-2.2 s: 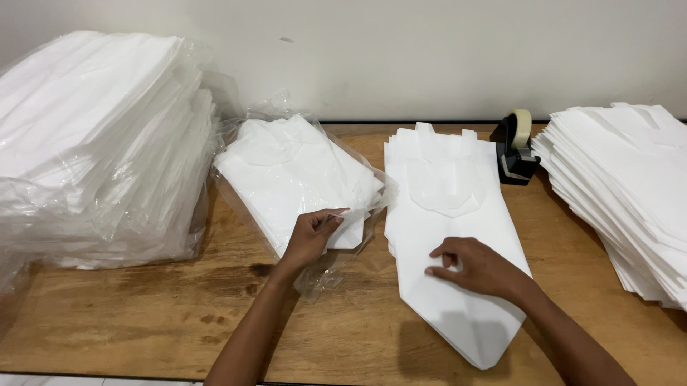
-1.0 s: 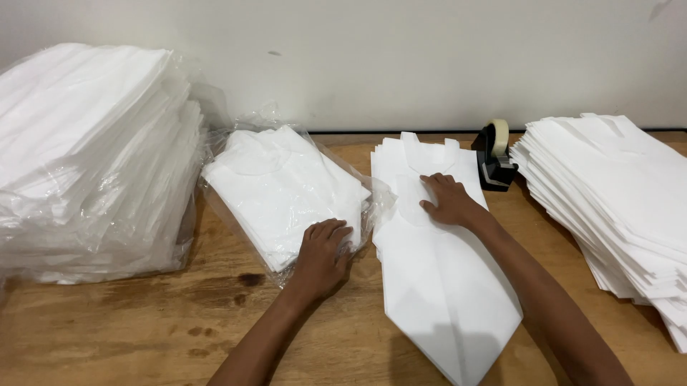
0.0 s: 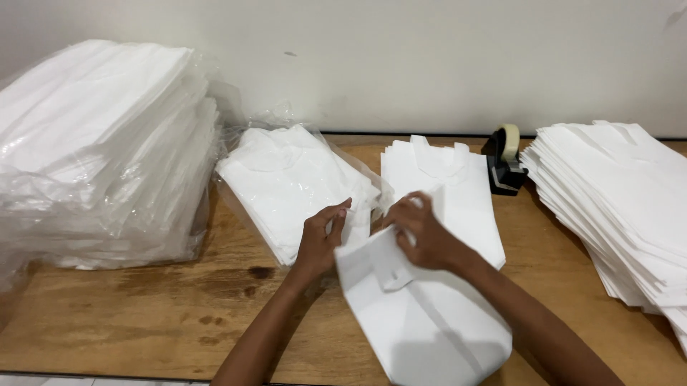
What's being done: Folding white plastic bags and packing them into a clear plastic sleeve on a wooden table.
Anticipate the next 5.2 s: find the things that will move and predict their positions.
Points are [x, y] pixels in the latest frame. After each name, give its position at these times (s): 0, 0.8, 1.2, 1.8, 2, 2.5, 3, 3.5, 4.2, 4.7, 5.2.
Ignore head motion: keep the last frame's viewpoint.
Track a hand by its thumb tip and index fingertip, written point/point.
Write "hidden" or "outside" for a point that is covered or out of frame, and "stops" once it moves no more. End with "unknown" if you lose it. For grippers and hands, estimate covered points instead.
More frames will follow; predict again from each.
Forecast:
clear plastic sleeve of white bags: [298, 195] [291, 190] [291, 190] [289, 187] [287, 183] [290, 182] [289, 183] [288, 183] [296, 190] [301, 189] [302, 189]
white bag with handles: [421, 303] [390, 302] [384, 283] [336, 235] [318, 214] [308, 200] [302, 199] [296, 192] [296, 186] stops
white bag with handles: [451, 208] [451, 208] [451, 208] [451, 208] [451, 208] [451, 208] [451, 208] [451, 208] [441, 219] [439, 235] [442, 311]
left hand: [341, 209]/[352, 201] [336, 216]/[344, 195] [350, 231]/[360, 209] [347, 229]/[357, 208] [340, 231]/[353, 201] [340, 239]/[353, 201] [344, 229]/[354, 205] [351, 232]/[356, 208] [358, 247]/[366, 225] [356, 254]/[369, 232] [352, 253]/[369, 232]
right hand: [402, 233]/[390, 228] [349, 230]/[351, 238] [329, 205]/[323, 200] [288, 170]/[273, 165] [282, 154]/[262, 151] [268, 144]/[254, 145] [301, 230]/[298, 202] [281, 210]/[280, 186] [402, 243]/[399, 234] [422, 263]/[430, 242] [445, 246]/[444, 225]

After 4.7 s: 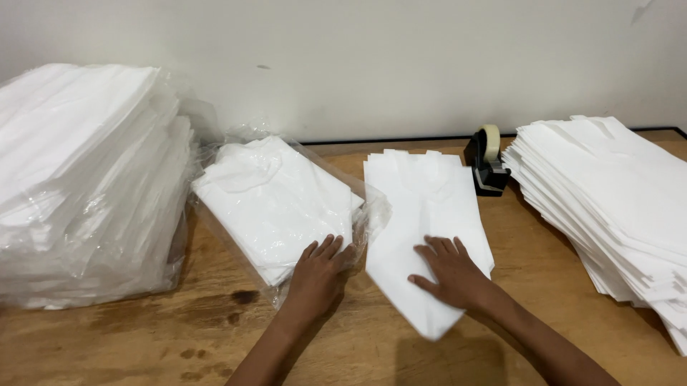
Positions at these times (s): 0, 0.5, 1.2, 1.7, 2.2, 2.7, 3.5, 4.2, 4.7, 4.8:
clear plastic sleeve of white bags: [280, 208] [282, 208] [278, 210] [272, 210] [267, 208] stops
white bag with handles: [428, 242] [438, 321] [414, 335] [364, 333] [347, 323] [339, 296] [325, 261] [305, 241] stops
left hand: [342, 272]/[355, 248] [339, 271]/[355, 247] [335, 249]/[340, 232] [333, 240]/[339, 225] [328, 236]/[332, 223] [339, 245]/[343, 236] [337, 244]/[341, 234] stops
right hand: [411, 277]/[418, 253] [434, 256]/[431, 234] [402, 260]/[397, 253] [331, 254]/[325, 246] [306, 239]/[298, 243] [301, 199]/[305, 189] [288, 209]/[280, 191] [274, 234]/[275, 196] [254, 196]/[253, 170] [253, 197]/[244, 172]

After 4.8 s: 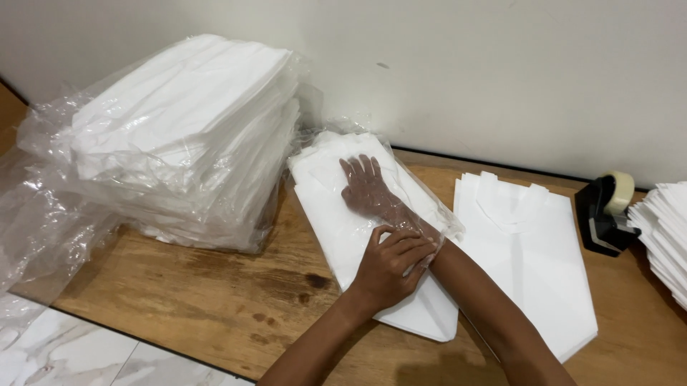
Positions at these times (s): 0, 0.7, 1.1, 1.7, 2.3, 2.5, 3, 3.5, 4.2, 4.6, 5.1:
white bag with handles: [381, 244] [392, 260] [369, 219] [369, 219] [368, 212] [370, 212] [366, 206] stops
white bag with handles: [524, 265] [524, 265] [524, 265] [524, 265] [524, 265] [524, 265] [524, 265] [524, 265] [526, 287] [530, 329] [524, 351]
left hand: [430, 257]/[437, 249] [432, 258]/[438, 250] [426, 256]/[434, 244] [422, 253]/[430, 242] [427, 259]/[435, 242] [432, 258]/[439, 243] [434, 261]/[441, 249] [439, 268]/[443, 253] [425, 289]/[439, 269] [430, 288]/[440, 271] [423, 288]/[439, 272]
right hand: [345, 190]/[342, 163] [359, 185]/[348, 179] [344, 162]/[328, 155] [334, 152]/[339, 149] [338, 191]/[340, 161] [353, 243]/[351, 206] [338, 229]/[343, 200] [450, 276]/[440, 270] [497, 305]/[501, 276] [514, 305]/[514, 301] [510, 310]/[512, 287]

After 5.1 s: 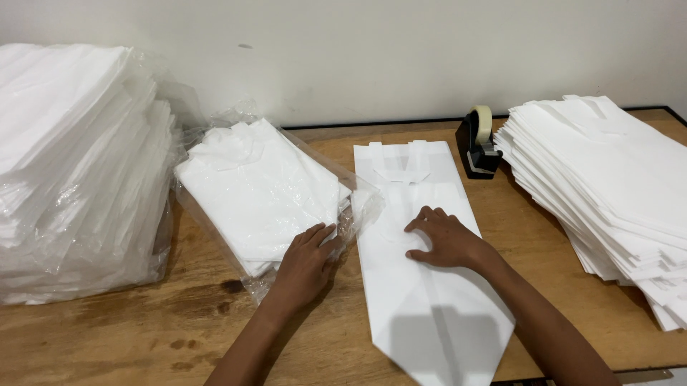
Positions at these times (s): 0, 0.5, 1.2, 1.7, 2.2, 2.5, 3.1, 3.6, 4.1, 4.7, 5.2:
clear plastic sleeve of white bags: [265, 196] [265, 197] [262, 198] [253, 195] [252, 197] [251, 196] [250, 198] [247, 197] [246, 197] [239, 194] [245, 195]
white bag with handles: [432, 285] [426, 290] [426, 302] [372, 319] [350, 312] [356, 296] [356, 285] [330, 262] [311, 248] [284, 203] [275, 203]
left hand: [330, 261]/[342, 241] [331, 260]/[342, 240] [320, 237]/[328, 227] [302, 222]/[310, 203] [320, 230]/[325, 213] [322, 233]/[328, 217] [321, 233]/[328, 216] [320, 232]/[327, 217] [318, 235]/[324, 216] [314, 236]/[316, 212] [317, 239]/[322, 214]
right hand: [410, 254]/[410, 233] [405, 221]/[405, 196] [421, 218]/[414, 214] [329, 241]/[317, 234] [313, 230]/[314, 228] [281, 211]/[280, 201] [300, 217]/[287, 206] [264, 203]/[251, 179] [237, 181]/[238, 172] [220, 155]/[214, 146] [231, 179]/[228, 152]

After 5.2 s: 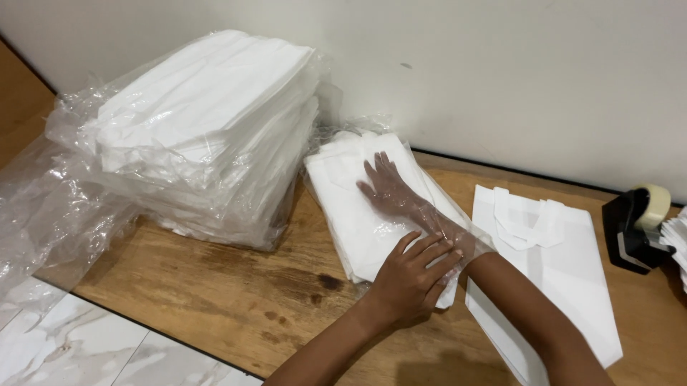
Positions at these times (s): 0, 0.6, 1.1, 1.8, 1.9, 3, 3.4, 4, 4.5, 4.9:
clear plastic sleeve of white bags: [386, 208] [385, 209] [390, 210] [391, 212] [391, 211] [389, 212] [390, 213] [399, 217] [395, 213] [391, 211]
white bag with handles: [542, 281] [542, 281] [542, 281] [543, 293] [543, 296] [520, 343] [520, 343] [549, 348] [463, 357] [460, 345]
left hand: [445, 276]/[460, 253] [452, 293]/[464, 264] [456, 288]/[466, 270] [438, 304]/[457, 286] [439, 304]/[456, 286] [441, 301]/[457, 288] [445, 300]/[458, 288] [445, 265]/[458, 253] [434, 249]/[443, 234] [440, 260]/[453, 244]
right hand: [359, 184]/[364, 159] [363, 214]/[368, 187] [442, 251]/[429, 231] [515, 322]/[517, 293] [517, 325]/[518, 299] [515, 250]/[515, 230] [519, 242]/[521, 231] [621, 253]/[612, 258] [448, 284]/[441, 279] [436, 252]/[439, 259]

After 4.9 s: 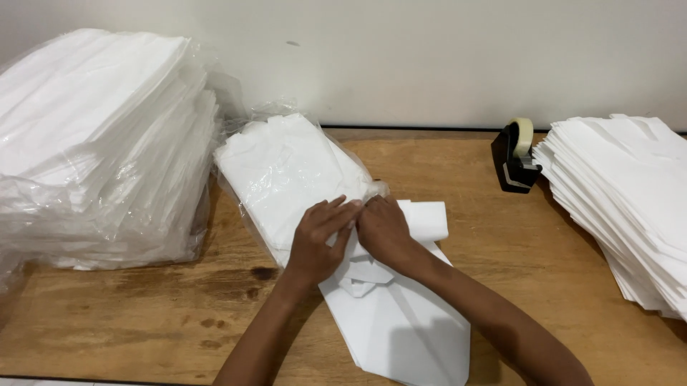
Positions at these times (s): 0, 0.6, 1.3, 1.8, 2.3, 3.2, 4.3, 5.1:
clear plastic sleeve of white bags: [296, 187] [292, 187] [296, 184] [289, 184] [293, 184] [294, 184] [305, 187] [320, 194]
white bag with handles: [394, 293] [364, 285] [341, 244] [317, 212] [322, 216] [306, 192] [305, 190] [322, 197]
left hand: [352, 221]/[360, 204] [364, 233]/[374, 213] [369, 233]/[378, 218] [364, 227]/[371, 214] [372, 227]/[375, 218] [377, 234]/[383, 221] [371, 259]/[374, 218] [322, 272]/[344, 233]
right hand: [356, 216]/[361, 222] [312, 201]/[314, 190] [287, 169]/[282, 160] [266, 152]/[256, 146] [272, 156]/[267, 155] [294, 188]/[301, 161] [379, 257]/[385, 250] [395, 226]/[407, 220]

